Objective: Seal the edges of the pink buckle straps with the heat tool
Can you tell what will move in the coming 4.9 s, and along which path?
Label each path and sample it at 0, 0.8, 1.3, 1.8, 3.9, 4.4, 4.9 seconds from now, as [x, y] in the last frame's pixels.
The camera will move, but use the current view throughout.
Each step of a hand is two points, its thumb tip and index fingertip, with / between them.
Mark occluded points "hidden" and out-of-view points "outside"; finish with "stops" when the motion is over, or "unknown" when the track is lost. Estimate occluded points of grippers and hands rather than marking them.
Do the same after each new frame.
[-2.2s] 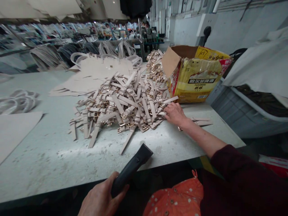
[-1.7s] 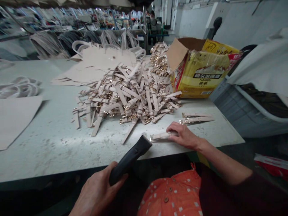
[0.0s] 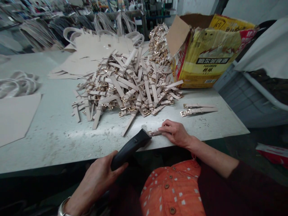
black handheld heat tool: hidden [138, 145] [134, 147] [131, 142] hidden hidden hidden
right hand: [163, 133]/[159, 131] [160, 138]/[158, 137] [161, 138]/[157, 132] [162, 138]/[155, 125] [183, 41]/[184, 20] [156, 98]/[153, 95] [166, 100]/[160, 95]

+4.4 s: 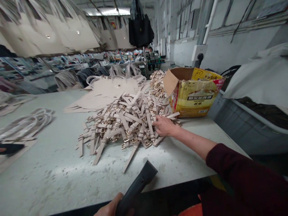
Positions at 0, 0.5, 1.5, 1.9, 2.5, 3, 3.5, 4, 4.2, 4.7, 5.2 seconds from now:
black handheld heat tool: hidden hidden [150, 175] [149, 174] [150, 173] [150, 165] [155, 161] [152, 168] [156, 163] [143, 181] [153, 181]
pink buckle strap: hidden [167, 130] [172, 162] [174, 160] [173, 161] [174, 160] [175, 160] [172, 161] [174, 158] [170, 170] [175, 168]
right hand: [158, 129]/[155, 126] [167, 131]/[162, 127] [170, 165]/[168, 163] [175, 163]/[172, 160] [174, 164]/[173, 161] [175, 163]/[173, 160] [174, 164]/[171, 159] [172, 162]/[171, 161] [172, 161]/[172, 161] [174, 169]/[173, 171] [173, 172]/[172, 171]

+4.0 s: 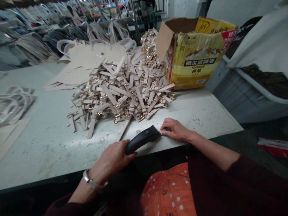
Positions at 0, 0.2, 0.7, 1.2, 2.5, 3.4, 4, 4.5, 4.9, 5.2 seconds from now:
black handheld heat tool: [143, 139] [147, 134] [134, 149] [144, 149] [145, 144] [144, 150] [134, 146] [143, 143] [124, 152] [129, 153]
pink buckle strap: [163, 132] [165, 130] [160, 139] [165, 138] [163, 135] [165, 135] [165, 136] [167, 133] [186, 108] [193, 112]
left hand: [136, 153]/[132, 151] [139, 149]/[136, 146] [126, 164]/[123, 164] [135, 163]/[132, 162] [136, 158]/[132, 159] [137, 162]/[133, 162] [128, 160]/[124, 162] [135, 157]/[133, 158] [119, 166]/[116, 168] [122, 168]/[119, 170]
right hand: [163, 133]/[162, 132] [163, 132]/[163, 132] [164, 139]/[163, 140] [163, 141]/[162, 140] [163, 135]/[163, 136] [167, 132]/[158, 128] [170, 136]/[158, 127] [168, 134]/[160, 124] [183, 110]/[178, 106] [154, 115]/[150, 115]

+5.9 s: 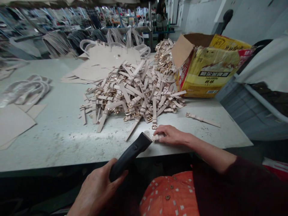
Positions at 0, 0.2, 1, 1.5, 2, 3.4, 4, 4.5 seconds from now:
black handheld heat tool: [130, 155] [136, 154] [146, 148] [147, 148] [147, 147] [146, 148] [148, 146] [151, 145]
pink buckle strap: [161, 137] [164, 141] [172, 139] [171, 140] [169, 139] [173, 139] [174, 140] [177, 141]
left hand: [124, 171]/[121, 172] [129, 170]/[125, 171] [136, 161]/[135, 159] [136, 160]/[135, 157] [137, 160]/[135, 158] [137, 159]/[133, 158] [139, 158]/[135, 157] [142, 157]/[138, 155]
right hand: [160, 140]/[153, 137] [165, 143]/[160, 141] [169, 143]/[165, 140] [171, 142]/[167, 140] [168, 139]/[166, 140] [172, 144]/[170, 138] [176, 143]/[175, 140] [176, 143]/[173, 140]

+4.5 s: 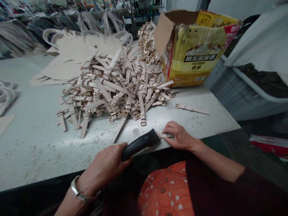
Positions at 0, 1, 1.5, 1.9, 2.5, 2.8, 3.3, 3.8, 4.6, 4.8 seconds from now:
black handheld heat tool: [140, 143] [136, 142] [153, 145] [150, 145] [139, 143] [137, 139] [133, 154] [139, 142] [141, 146] [145, 148]
pink buckle strap: [166, 136] [167, 135] [171, 133] [170, 134] [169, 134] [164, 132] [165, 127] [168, 124] [160, 121] [159, 120]
left hand: [130, 158]/[127, 157] [130, 156]/[125, 157] [137, 158]/[136, 155] [135, 158]/[133, 156] [130, 157]/[126, 156] [131, 154]/[126, 153] [126, 172]/[122, 171] [134, 158]/[130, 157] [134, 162]/[131, 160] [136, 164]/[134, 162]
right hand: [166, 138]/[163, 135] [168, 138]/[162, 128] [174, 137]/[162, 123] [172, 136]/[161, 125] [171, 136]/[161, 129] [168, 133]/[166, 131] [164, 125]/[168, 122] [166, 123]/[170, 120] [167, 119]/[166, 115] [154, 123]/[158, 115]

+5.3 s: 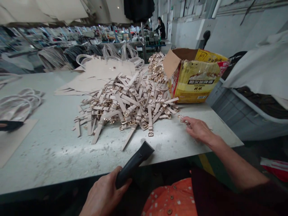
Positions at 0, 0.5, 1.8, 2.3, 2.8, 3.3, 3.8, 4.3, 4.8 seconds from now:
black handheld heat tool: [135, 163] [134, 163] [137, 158] [137, 157] [137, 158] [137, 158] [136, 158] [136, 159] [135, 151]
pink buckle strap: [187, 122] [188, 121] [196, 123] stops
pink buckle strap: [150, 119] [150, 119] [161, 146] [161, 146] [159, 147] [160, 146] [162, 147] stops
left hand: [127, 178]/[125, 179] [126, 180]/[123, 182] [128, 173]/[126, 173] [128, 172]/[125, 172] [128, 173]/[125, 172] [128, 173]/[125, 173] [128, 173]/[126, 173] [127, 173]/[125, 173] [130, 166]/[125, 166]
right hand: [188, 127]/[182, 123] [185, 119]/[179, 118] [157, 149]/[154, 147] [163, 147]/[157, 145] [158, 148]/[159, 149] [159, 144]/[158, 144] [160, 139]/[160, 140] [164, 149]/[162, 146] [164, 148]/[162, 143]

